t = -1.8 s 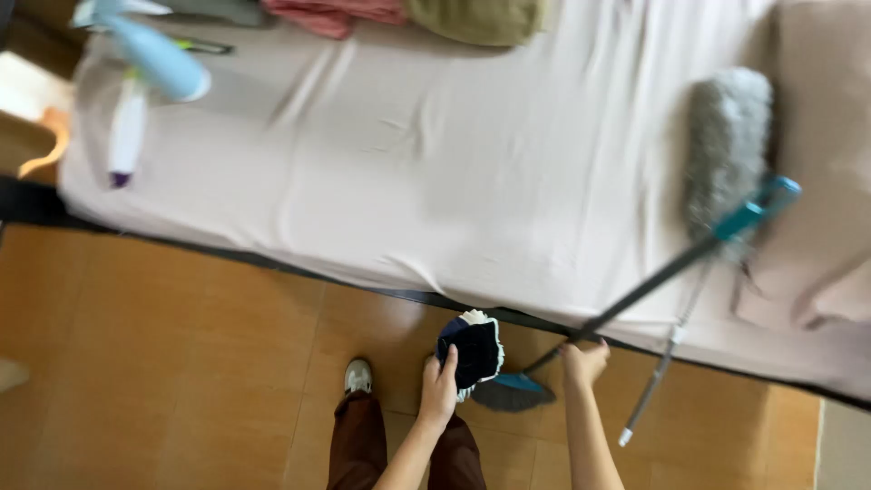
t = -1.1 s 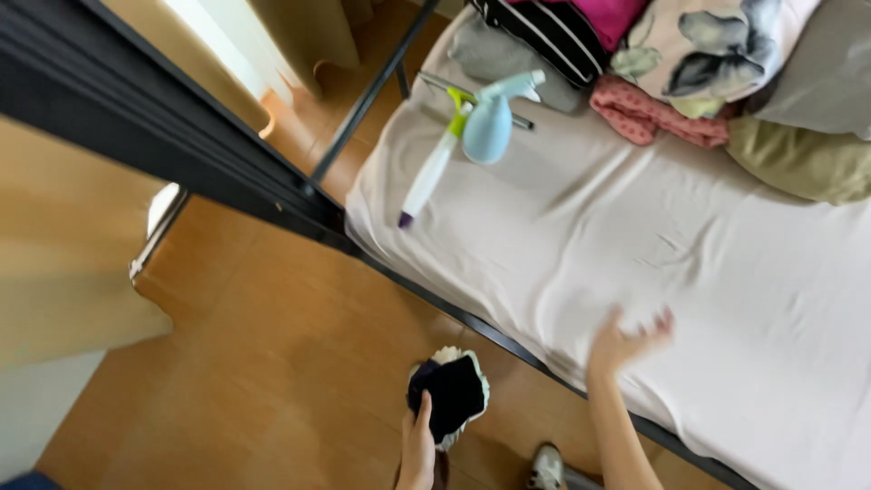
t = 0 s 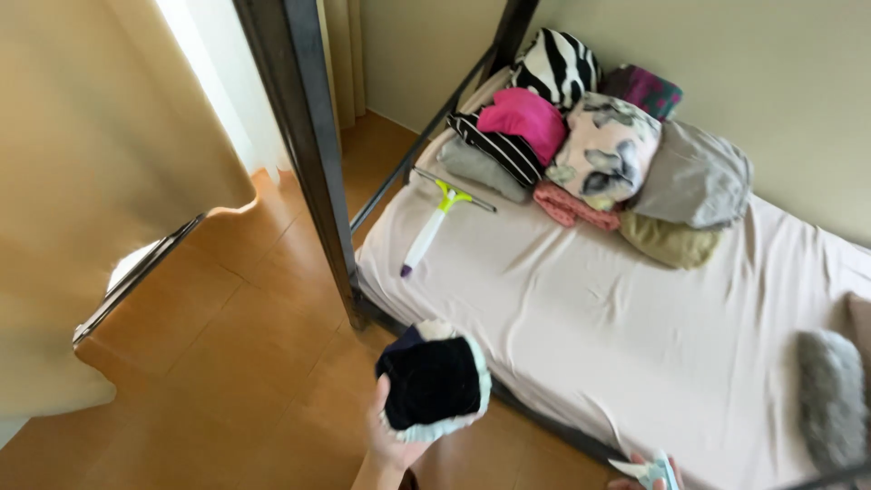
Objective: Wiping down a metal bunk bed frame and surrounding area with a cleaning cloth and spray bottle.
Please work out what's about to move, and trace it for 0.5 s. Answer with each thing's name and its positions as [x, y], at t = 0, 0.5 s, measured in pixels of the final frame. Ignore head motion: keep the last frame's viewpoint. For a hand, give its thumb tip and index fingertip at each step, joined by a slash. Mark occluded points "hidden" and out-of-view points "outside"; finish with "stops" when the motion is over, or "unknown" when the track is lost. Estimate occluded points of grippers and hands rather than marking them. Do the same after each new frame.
round multicolored cleaning cloth: [433, 381] outside
light blue spray bottle: [653, 475] outside
left hand: [374, 375]/[426, 346] outside
right hand: [650, 445]/[616, 431] outside

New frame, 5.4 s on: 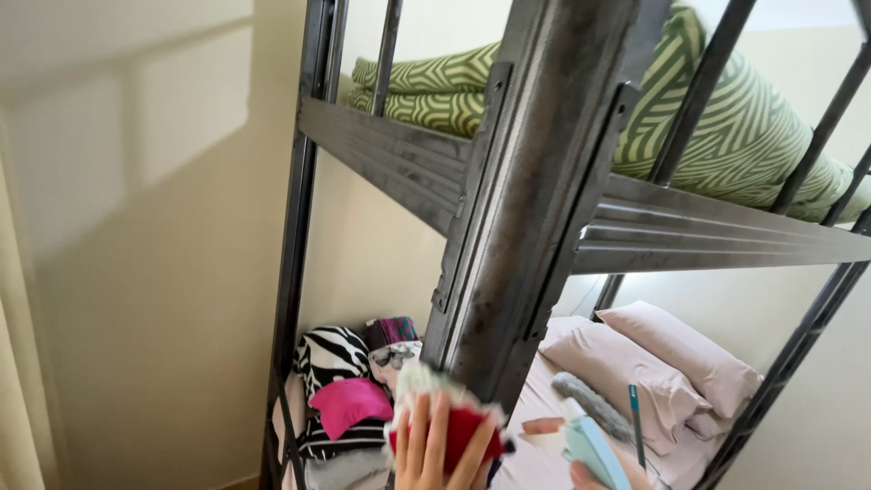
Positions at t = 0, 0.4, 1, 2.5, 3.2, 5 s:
round multicolored cleaning cloth: [446, 422] [563, 118] [507, 431] [492, 375] outside outside
left hand: [484, 443]/[488, 413] [592, 185]/[616, 120] [549, 445]/[516, 408] [529, 395]/[539, 352] outside/[445, 475] [455, 473]/[445, 463]

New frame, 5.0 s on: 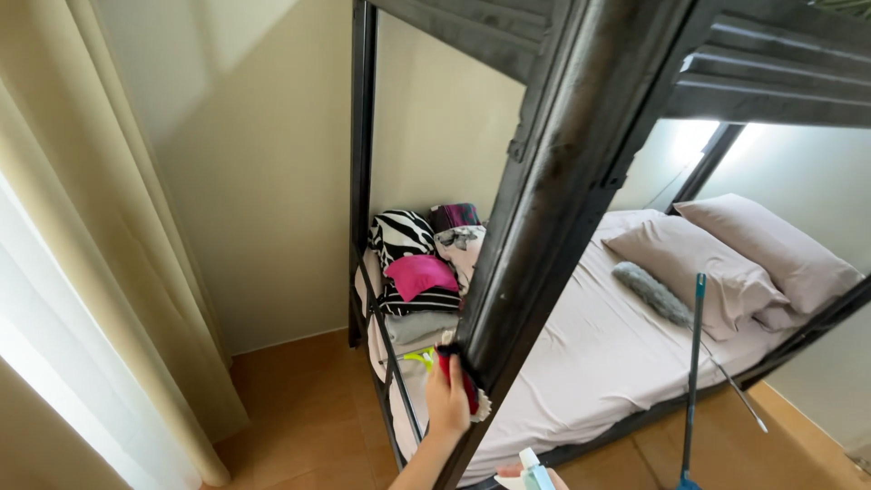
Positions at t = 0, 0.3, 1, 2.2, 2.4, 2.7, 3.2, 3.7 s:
round multicolored cleaning cloth: [461, 377] [493, 287] [404, 371] [384, 240] [384, 214] [403, 160] [389, 101] [476, 158]
light blue spray bottle: hidden outside [472, 485] [310, 218] [301, 202] [302, 199] [304, 211] [436, 405]
left hand: [456, 352]/[451, 343] [480, 245]/[492, 273] [400, 351]/[409, 372] [379, 211]/[395, 213] [382, 183]/[395, 181] [399, 127]/[411, 130] [364, 83]/[400, 88] [481, 212]/[482, 140]

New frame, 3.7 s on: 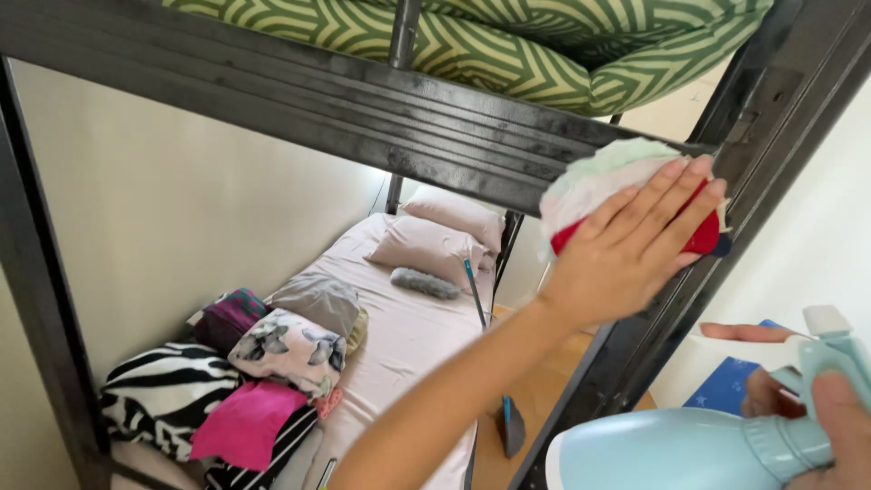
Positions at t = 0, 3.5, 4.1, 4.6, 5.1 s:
round multicolored cleaning cloth: [631, 204] [10, 311] outside outside [40, 349]
light blue spray bottle: [708, 442] [33, 346] outside [23, 394] [30, 427]
left hand: [696, 251]/[715, 186] [45, 310]/outside [28, 292]/outside outside [44, 341]/[56, 338]
right hand: [782, 342]/[717, 336] [44, 316]/[62, 310] outside/[5, 311] [53, 344]/[86, 347] [65, 383]/[96, 384]

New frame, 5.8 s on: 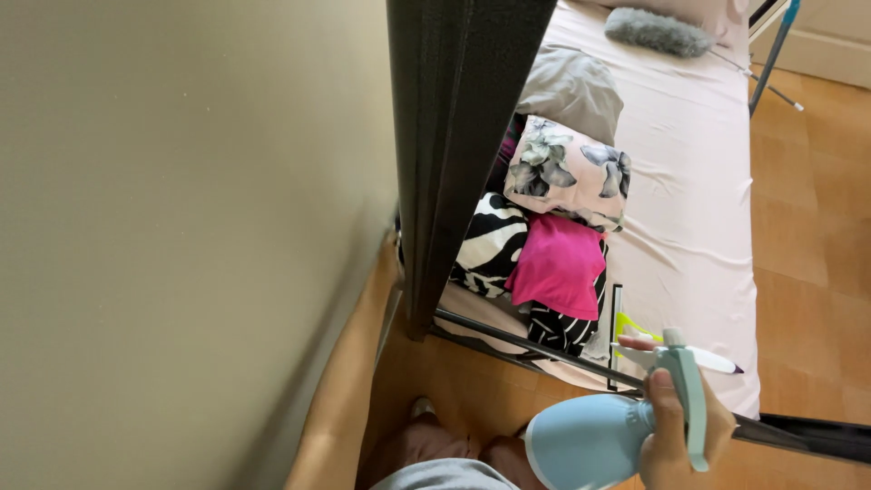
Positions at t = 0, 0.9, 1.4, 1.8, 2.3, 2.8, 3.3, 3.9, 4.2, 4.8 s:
round multicolored cleaning cloth: [397, 238] [374, 125] [400, 319] [398, 348] [504, 380] [629, 394] [553, 364] [708, 397] [696, 410] [680, 454]
light blue spray bottle: [612, 425] [615, 455] [606, 485] outside outside outside outside outside outside outside
left hand: [393, 205]/[414, 197] [474, 149]/[474, 114] [392, 331]/[406, 312] [424, 377]/[429, 335] [544, 417]/[535, 375] [646, 415]/[650, 389] [565, 386]/[562, 365] [730, 416]/[711, 391] [726, 412]/[695, 404] [663, 445]/[694, 455]
right hand: [666, 376]/[648, 352] [666, 401]/[648, 367] [643, 437]/[626, 414] outside outside outside outside outside outside outside

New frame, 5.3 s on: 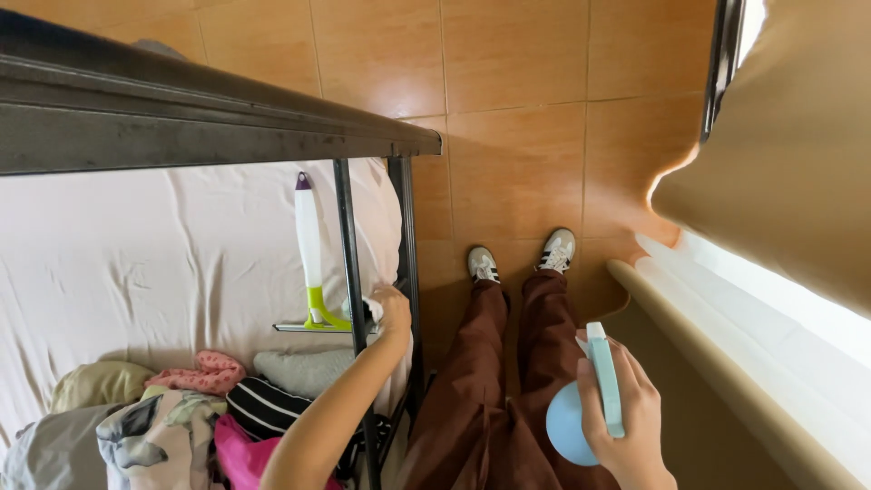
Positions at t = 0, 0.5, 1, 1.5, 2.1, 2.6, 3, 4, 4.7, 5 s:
round multicolored cleaning cloth: [374, 308] [371, 285] [303, 203] [347, 203] [353, 184] [290, 202] [291, 235] outside hidden hidden
light blue spray bottle: [582, 408] [627, 404] [604, 355] [577, 306] [378, 191] [406, 222] [452, 273] hidden hidden hidden
left hand: [385, 298]/[377, 288] [399, 279]/[394, 274] [341, 213]/[320, 171] [359, 218]/[355, 186] [365, 194]/[348, 177] [317, 209]/[291, 188] [318, 246]/[295, 219] outside unknown
right hand: [583, 364]/[582, 335] [635, 361]/[635, 330] [611, 315]/[610, 290] [595, 281]/[609, 247] [343, 195]/[341, 179] [391, 196]/[388, 185] [417, 222]/[419, 197] unknown

